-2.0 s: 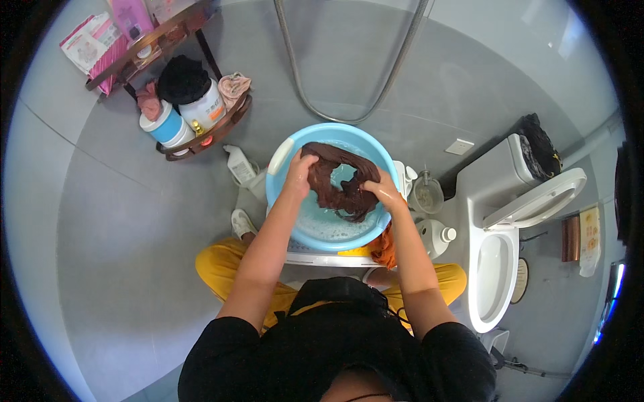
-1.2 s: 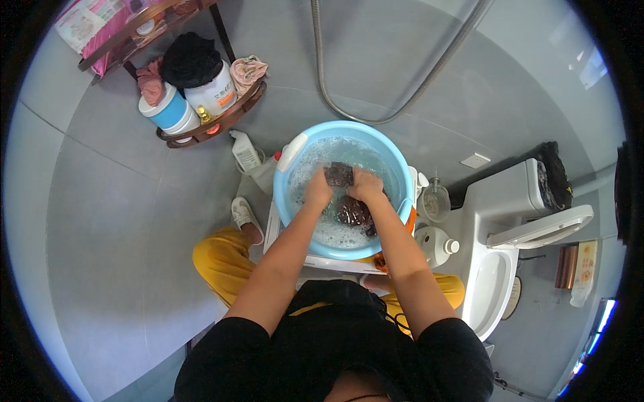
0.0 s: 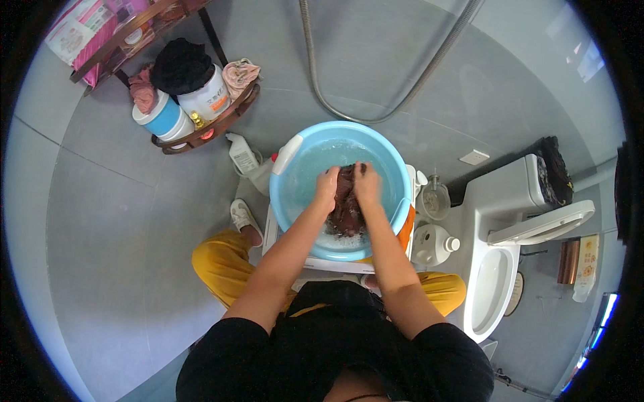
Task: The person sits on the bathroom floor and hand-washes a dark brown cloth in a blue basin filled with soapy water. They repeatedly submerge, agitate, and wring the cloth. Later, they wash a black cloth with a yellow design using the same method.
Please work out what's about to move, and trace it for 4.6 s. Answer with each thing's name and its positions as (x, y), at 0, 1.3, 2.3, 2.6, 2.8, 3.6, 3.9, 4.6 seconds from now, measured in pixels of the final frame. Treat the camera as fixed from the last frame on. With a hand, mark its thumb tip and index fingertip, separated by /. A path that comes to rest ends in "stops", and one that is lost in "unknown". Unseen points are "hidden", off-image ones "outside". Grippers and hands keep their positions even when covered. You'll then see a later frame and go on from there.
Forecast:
dark brown cloth: (346, 199) (345, 187) (342, 187) (342, 182) (346, 183) (339, 211) (342, 193) (344, 198)
left hand: (337, 164)/(342, 170) (324, 157)/(340, 157) (333, 170)/(304, 156) (327, 188)/(318, 164) (329, 173)/(325, 165) (331, 163)/(335, 162) (315, 159)/(316, 163) (323, 164)/(330, 170)
right hand: (355, 164)/(361, 168) (340, 197)/(339, 172) (362, 173)/(370, 168) (361, 182)/(365, 169) (363, 178)/(371, 167) (344, 163)/(347, 169) (362, 158)/(367, 162) (356, 174)/(357, 169)

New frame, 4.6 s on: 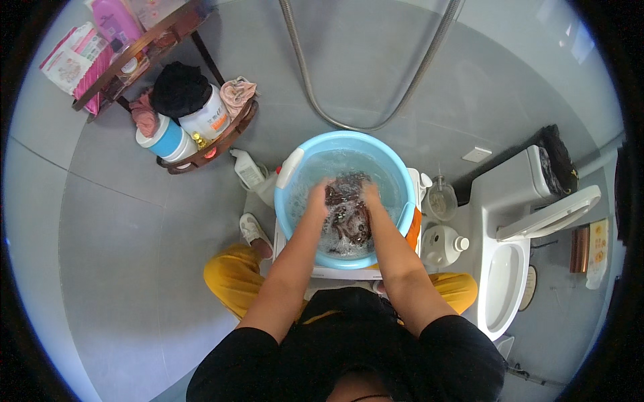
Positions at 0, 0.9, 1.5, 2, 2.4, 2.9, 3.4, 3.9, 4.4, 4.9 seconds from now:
dark brown cloth: (348, 206) (345, 206) (345, 200) (343, 218) (340, 192) (343, 186) (341, 196) (350, 198) (343, 204) (341, 200)
left hand: (325, 175)/(333, 180) (325, 171)/(329, 173) (330, 190)/(310, 176) (326, 167)/(340, 169) (331, 172)/(339, 176) (310, 154)/(317, 152) (320, 196)/(316, 187) (320, 173)/(322, 174) (325, 170)/(347, 171) (341, 168)/(347, 175)
right hand: (359, 181)/(359, 177) (355, 170)/(362, 172) (357, 197)/(366, 176) (337, 197)/(342, 177) (335, 194)/(341, 194) (346, 159)/(349, 143) (358, 198)/(349, 172) (370, 181)/(377, 171) (348, 184)/(352, 170) (329, 203)/(343, 188)

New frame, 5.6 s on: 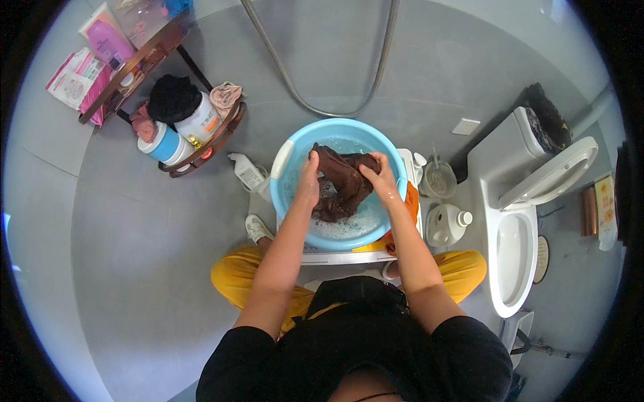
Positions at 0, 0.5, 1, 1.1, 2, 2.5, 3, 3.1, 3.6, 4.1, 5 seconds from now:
dark brown cloth: (344, 181) (339, 176) (338, 179) (338, 178) (339, 176) (327, 177) (340, 186) (338, 182) (335, 181) (339, 188) (327, 179)
left hand: (312, 151)/(321, 146) (294, 150)/(312, 148) (320, 183)/(300, 172) (322, 185)/(305, 175) (309, 157)/(322, 153) (326, 165)/(336, 164) (320, 166)/(320, 161) (307, 162)/(294, 161) (318, 162)/(296, 171) (313, 170)/(315, 176) (307, 171)/(326, 164)
right hand: (365, 163)/(369, 156) (374, 152)/(371, 146) (356, 182)/(375, 151) (355, 181)/(373, 151) (367, 157)/(358, 148) (319, 184)/(334, 162) (345, 159)/(351, 158) (365, 157)/(368, 151) (348, 159)/(365, 138) (351, 174)/(365, 166) (329, 175)/(333, 161)

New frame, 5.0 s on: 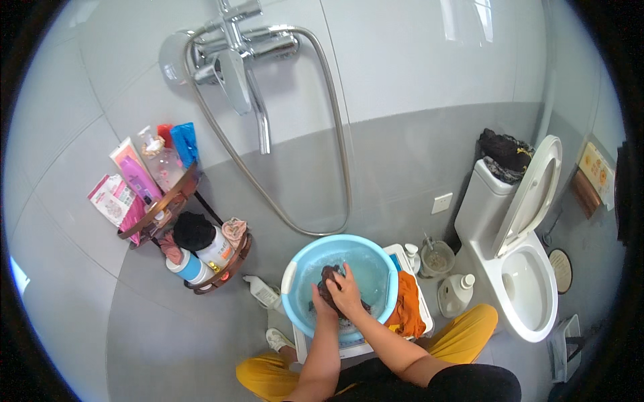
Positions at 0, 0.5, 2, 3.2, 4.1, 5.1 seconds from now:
dark brown cloth: (329, 286) (341, 286) (358, 296) (349, 293) (357, 290) (350, 294)
left hand: (312, 283)/(327, 275) (322, 276)/(332, 271) (344, 301)/(342, 296) (327, 273)/(333, 276) (347, 303)/(335, 294) (332, 284)/(336, 283)
right hand: (328, 283)/(331, 271) (333, 279)/(342, 274) (366, 290)/(363, 280) (356, 274)/(358, 269) (361, 273)/(361, 268) (351, 276)/(353, 267)

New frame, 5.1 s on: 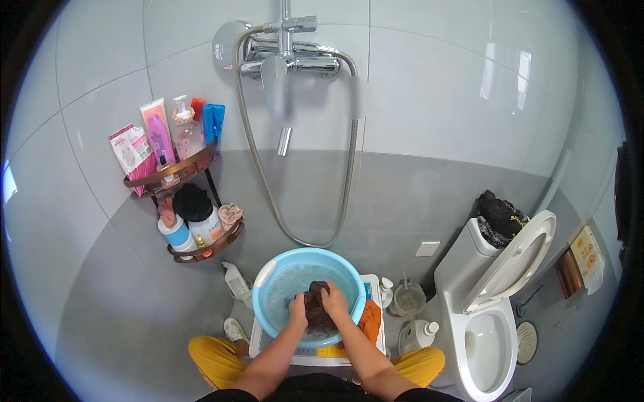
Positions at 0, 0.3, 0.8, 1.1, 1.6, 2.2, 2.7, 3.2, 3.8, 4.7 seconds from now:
dark brown cloth: (316, 307) (313, 306) (306, 303) (305, 295) (314, 310) (305, 293) (317, 309) (319, 309) (310, 294) (316, 308)
left hand: (301, 293)/(305, 293) (309, 299)/(300, 293) (296, 287)/(305, 285) (300, 289)/(313, 288) (299, 293)/(296, 291) (298, 287)/(312, 286) (295, 287)/(302, 288) (302, 290)/(303, 289) (301, 288)/(315, 288) (298, 292)/(293, 289)
right hand: (322, 290)/(326, 282) (320, 302)/(326, 290) (305, 294)/(314, 286) (300, 298)/(312, 286) (320, 299)/(329, 293) (296, 301)/(300, 286) (326, 294)/(337, 288) (320, 298)/(328, 291) (300, 296)/(306, 290) (326, 294)/(338, 290)

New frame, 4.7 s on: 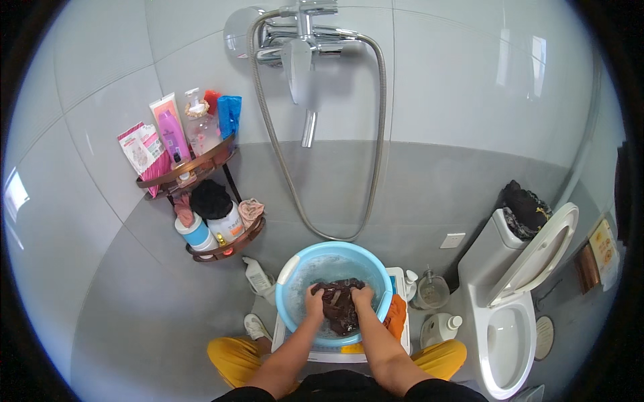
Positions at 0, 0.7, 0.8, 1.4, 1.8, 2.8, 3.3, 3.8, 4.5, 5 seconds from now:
dark brown cloth: (339, 304) (338, 308) (342, 304) (348, 309) (340, 305) (336, 297) (335, 299) (339, 304) (338, 296) (324, 292)
left hand: (321, 288)/(316, 285) (324, 281)/(336, 282) (323, 280)/(333, 284) (329, 286)/(319, 291) (324, 286)/(335, 288) (329, 299)/(314, 284) (317, 278)/(333, 280) (326, 277)/(332, 280) (313, 292)/(320, 287) (327, 282)/(338, 281)
right hand: (349, 288)/(361, 284) (332, 287)/(341, 278) (342, 284)/(351, 276) (354, 294)/(364, 288) (336, 288)/(345, 282) (338, 302)/(348, 283) (340, 292)/(340, 282) (343, 281)/(350, 278) (349, 283)/(353, 279) (319, 299)/(324, 291)

